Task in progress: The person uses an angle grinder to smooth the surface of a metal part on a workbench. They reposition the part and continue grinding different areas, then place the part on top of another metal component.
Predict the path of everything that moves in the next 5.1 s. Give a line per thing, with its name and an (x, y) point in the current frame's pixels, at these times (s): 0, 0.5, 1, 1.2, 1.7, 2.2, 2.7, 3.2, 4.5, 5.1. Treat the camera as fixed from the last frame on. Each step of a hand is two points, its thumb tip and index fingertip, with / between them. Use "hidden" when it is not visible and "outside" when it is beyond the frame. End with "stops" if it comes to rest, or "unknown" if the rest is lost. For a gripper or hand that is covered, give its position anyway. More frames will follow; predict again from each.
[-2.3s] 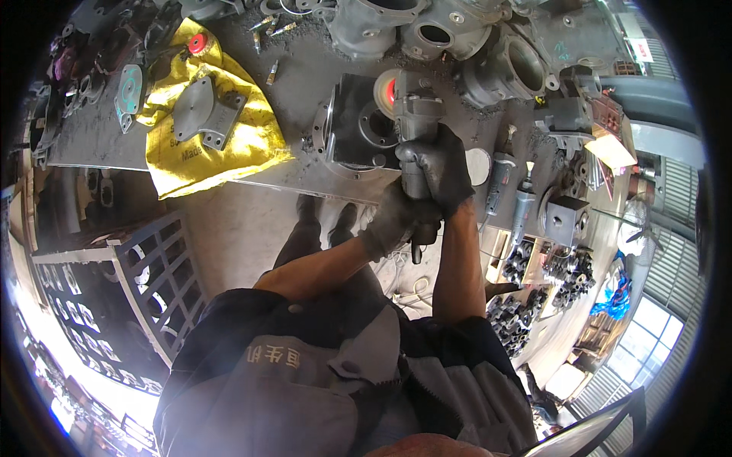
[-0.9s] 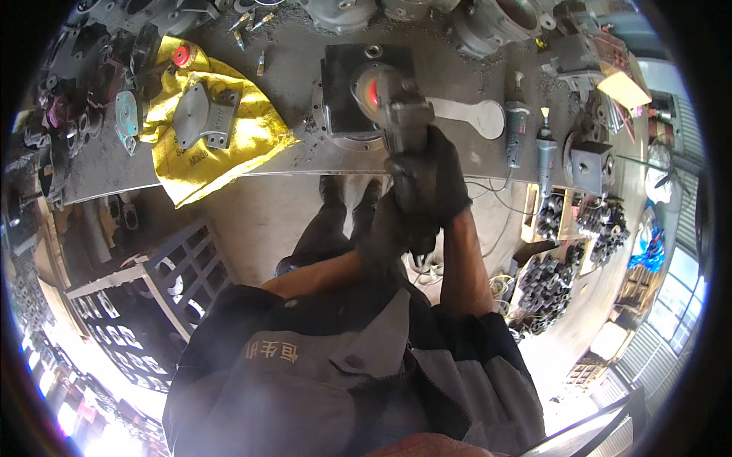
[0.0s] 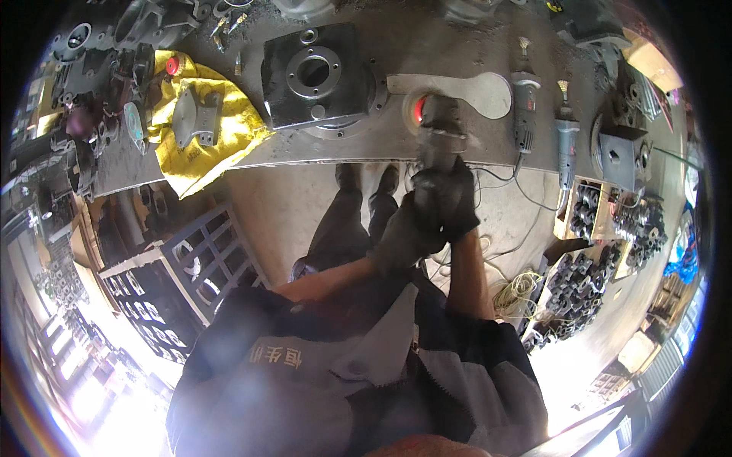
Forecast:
angle grinder with red disc hub: (438, 146) (416, 110) (412, 104) (410, 99) (407, 87) (404, 77) (406, 85) (408, 92) (408, 85) (411, 99)
left hand: (449, 231)/(431, 195) (450, 182)/(433, 169) (443, 175)/(432, 153) (443, 171)/(433, 151) (445, 146)/(436, 134) (446, 132)/(437, 122) (446, 146)/(437, 135) (448, 155)/(438, 141) (450, 147)/(440, 131) (450, 162)/(442, 145)
right hand: (422, 171)/(428, 157) (405, 138)/(414, 126) (400, 129)/(411, 116) (400, 127)/(410, 115) (399, 113)/(408, 103) (396, 105)/(405, 93) (399, 114)/(410, 104) (400, 119)/(412, 107) (403, 113)/(414, 101) (405, 127)/(415, 116)

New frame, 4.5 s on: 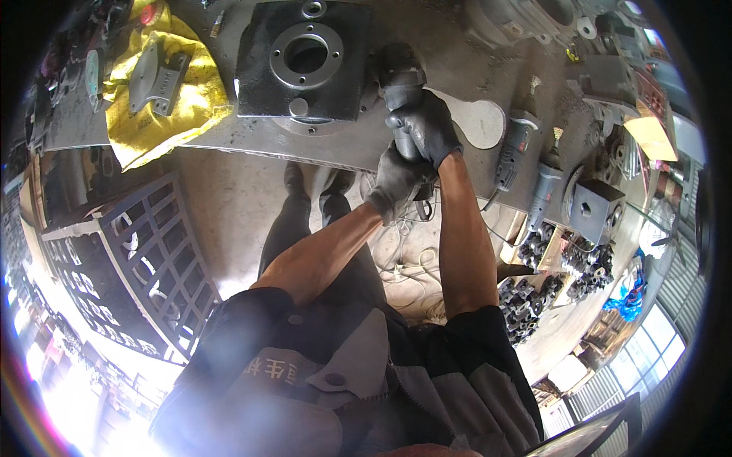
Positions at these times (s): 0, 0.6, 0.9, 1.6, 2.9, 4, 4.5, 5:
angle grinder with red disc hub: (401, 91) (400, 107) (398, 113) (393, 128) (371, 155) (342, 168) (313, 169) (282, 173)
left hand: (430, 168)/(422, 148) (426, 185)/(421, 164) (423, 193)/(417, 174) (415, 208)/(409, 190) (385, 237)/(380, 220) (353, 245)/(350, 231) (328, 247)/(326, 230) (304, 249)/(298, 231)
right hand: (388, 120)/(403, 109) (387, 136)/(399, 126) (382, 143)/(396, 131) (376, 157)/(388, 144) (353, 174)/(370, 167) (324, 191)/(339, 178) (294, 200)/(302, 191) (266, 203)/(279, 190)

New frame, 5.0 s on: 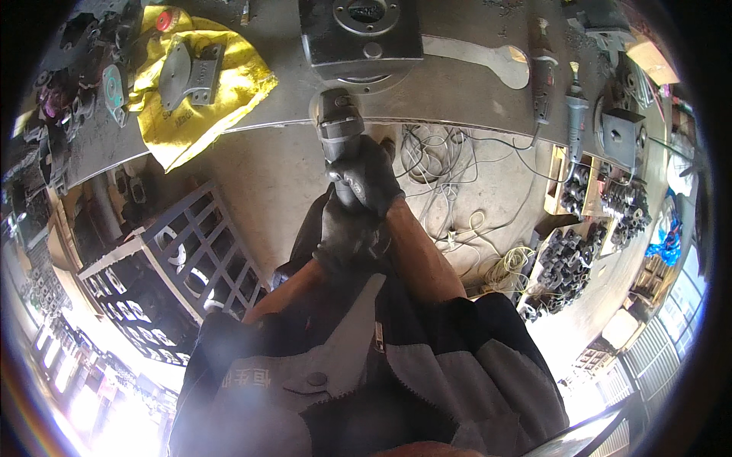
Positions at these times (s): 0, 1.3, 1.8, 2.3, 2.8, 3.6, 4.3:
angle grinder with red disc hub: (341, 137) (428, 105) (417, 116) (429, 94) (437, 58) (431, 34) (419, 24)
left hand: (376, 208)/(365, 193) (464, 174)/(448, 157) (454, 185)/(435, 167) (469, 163)/(451, 143) (474, 124)/(461, 109) (474, 91)/(462, 81) (467, 75)/(453, 62)
right hand: (330, 168)/(339, 156) (422, 133)/(427, 119) (412, 145)/(417, 129) (420, 123)/(428, 110) (433, 84)/(437, 75) (425, 60)/(430, 52) (416, 50)/(417, 39)

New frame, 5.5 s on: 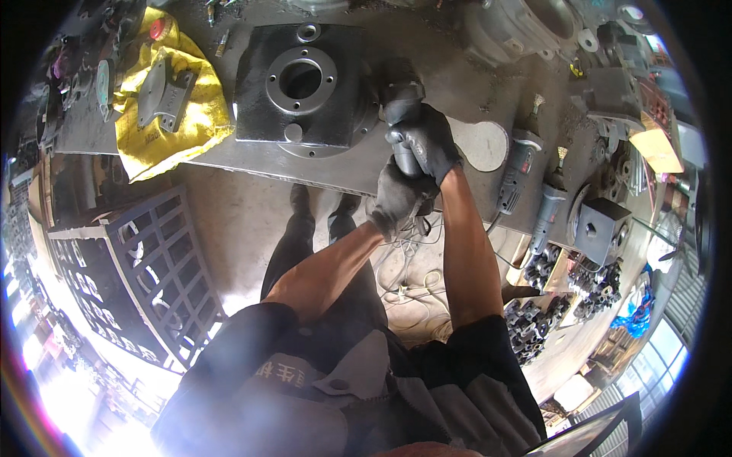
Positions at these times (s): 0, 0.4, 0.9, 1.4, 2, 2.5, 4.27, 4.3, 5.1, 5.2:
angle grinder with red disc hub: (403, 105) (400, 95) (396, 87) (400, 94) (402, 131) (386, 164) (254, 168) (251, 167) (259, 170) (260, 175)
left hand: (428, 182)/(421, 165) (432, 167)/(425, 154) (431, 160)/(421, 142) (434, 169)/(424, 150) (417, 211)/(410, 192) (397, 243)/(386, 218) (252, 245)/(252, 218) (252, 247)/(252, 218) (253, 251)/(256, 226) (252, 254)/(255, 230)
right hand: (391, 135)/(401, 124) (388, 126)/(396, 114) (384, 117)/(391, 109) (386, 124)/(394, 111) (384, 163)/(395, 150) (368, 190)/(378, 179) (232, 200)/(244, 181) (229, 199)/(243, 179) (234, 201)/(253, 184) (235, 204)/(253, 187)

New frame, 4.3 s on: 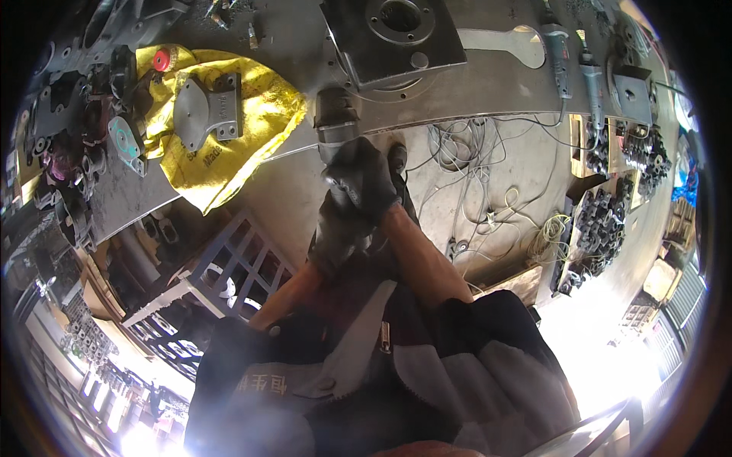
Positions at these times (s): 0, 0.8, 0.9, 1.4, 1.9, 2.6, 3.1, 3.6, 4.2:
angle grinder with red disc hub: (337, 138) (344, 140) (347, 144) (367, 148) (458, 164) (469, 135) (452, 110) (446, 100) (458, 84)
left hand: (370, 214)/(357, 187) (374, 217)/(365, 193) (374, 221)/(365, 198) (380, 238)/(377, 203) (345, 80)/(395, 27) (449, 88)/(426, 25) (458, 186)/(436, 167) (464, 174)/(442, 158) (488, 164)/(464, 141)
right hand: (328, 178)/(334, 153) (331, 180)/(342, 156) (333, 182)/(343, 159) (343, 183)/(355, 162) (436, 187)/(443, 172) (452, 155)/(457, 143) (441, 130)/(449, 120) (439, 122)/(448, 108) (448, 109)/(462, 96)

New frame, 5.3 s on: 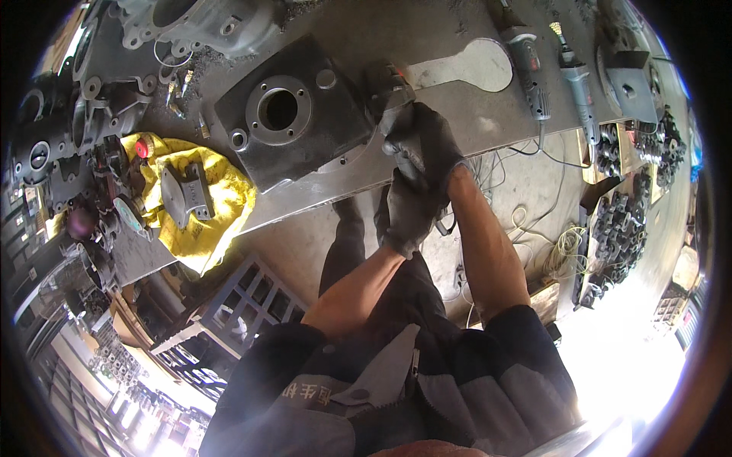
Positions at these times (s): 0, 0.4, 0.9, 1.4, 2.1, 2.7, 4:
angle grinder with red disc hub: (396, 111) (398, 126) (398, 149) (395, 166) (381, 181) (380, 203) (349, 203)
left hand: (447, 187)/(426, 175) (444, 201)/(428, 193) (437, 230)/(410, 204) (425, 247)/(402, 216) (409, 265)/(384, 228) (398, 285)/(370, 241) (368, 279)/(350, 247)
right hand: (387, 144)/(397, 120) (391, 166)/(400, 143) (388, 183)/(395, 165) (378, 191)/(390, 176) (363, 208)/(379, 191) (361, 231)/(373, 215) (331, 226)/(340, 213)

